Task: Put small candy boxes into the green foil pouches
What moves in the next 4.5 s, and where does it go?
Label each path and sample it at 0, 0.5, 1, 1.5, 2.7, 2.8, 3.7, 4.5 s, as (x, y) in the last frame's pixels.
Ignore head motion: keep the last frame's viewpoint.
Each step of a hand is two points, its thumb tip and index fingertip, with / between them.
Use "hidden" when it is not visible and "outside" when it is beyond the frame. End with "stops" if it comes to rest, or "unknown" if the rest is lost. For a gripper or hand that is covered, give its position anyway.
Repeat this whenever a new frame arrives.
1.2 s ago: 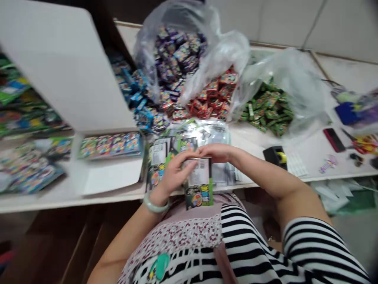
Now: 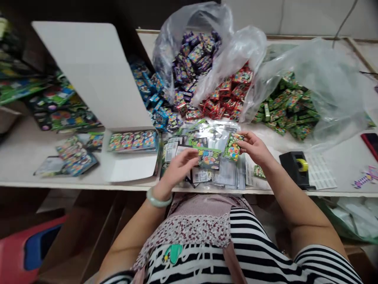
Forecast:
green foil pouch: (202, 158) (203, 160) (203, 160) (206, 157) (201, 157) (198, 156) (191, 153) (197, 160)
small green candy box: (234, 147) (211, 154) (222, 155) (229, 149) hidden hidden hidden hidden
small red candy box: hidden hidden hidden hidden hidden hidden (237, 148) (224, 153)
left hand: (200, 159)/(199, 154) (205, 155)/(201, 153) (210, 167)/(206, 147) (200, 171)/(203, 145) (200, 173)/(196, 146) (198, 170)/(194, 144) (191, 168)/(185, 142) (195, 176)/(192, 147)
right hand: (236, 143)/(236, 137) (216, 162)/(220, 159) (223, 167)/(221, 144) (229, 161)/(229, 140) (216, 158)/(212, 142) (224, 129)/(221, 122) (228, 139)/(233, 138) (226, 164)/(218, 148)

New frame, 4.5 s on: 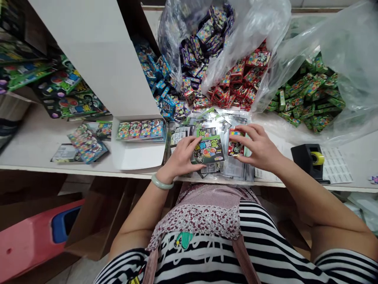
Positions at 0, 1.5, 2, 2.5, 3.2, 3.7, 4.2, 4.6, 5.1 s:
green foil pouch: (208, 150) hidden (193, 162) (193, 145) (207, 146) (206, 145) (177, 146) (173, 147) (191, 141)
small purple candy box: hidden hidden hidden (238, 129) (227, 144) hidden hidden hidden hidden
small blue candy box: hidden hidden hidden hidden hidden hidden hidden (175, 105) (240, 135)
left hand: (206, 166)/(203, 137) (199, 168)/(203, 146) (200, 177)/(198, 147) (199, 167)/(190, 138) (207, 163)/(201, 135) (208, 162)/(200, 136) (179, 170)/(172, 136) (175, 166)/(168, 138) (194, 158)/(183, 135)
right hand: (238, 155)/(231, 139) (181, 91)/(186, 82) unknown

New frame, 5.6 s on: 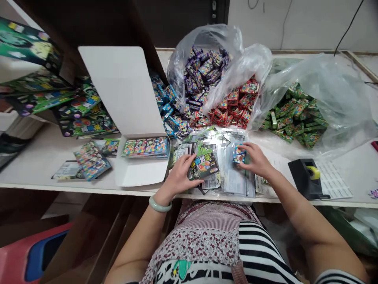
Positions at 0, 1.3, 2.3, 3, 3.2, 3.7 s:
green foil pouch: (204, 162) (217, 186) (215, 192) (216, 192) (215, 188) (219, 186)
small blue candy box: (239, 155) (217, 162) (216, 169) (219, 170) hidden hidden
left hand: (203, 178)/(197, 153) (212, 176)/(205, 159) (213, 168)/(208, 167) (210, 173)/(212, 173) (211, 169)/(210, 169) (213, 166)/(209, 166)
right hand: (239, 163)/(238, 145) (228, 169)/(230, 159) (219, 168)/(225, 166) (226, 175)/(225, 176) (245, 165)/(240, 160) (262, 151)/(259, 151)

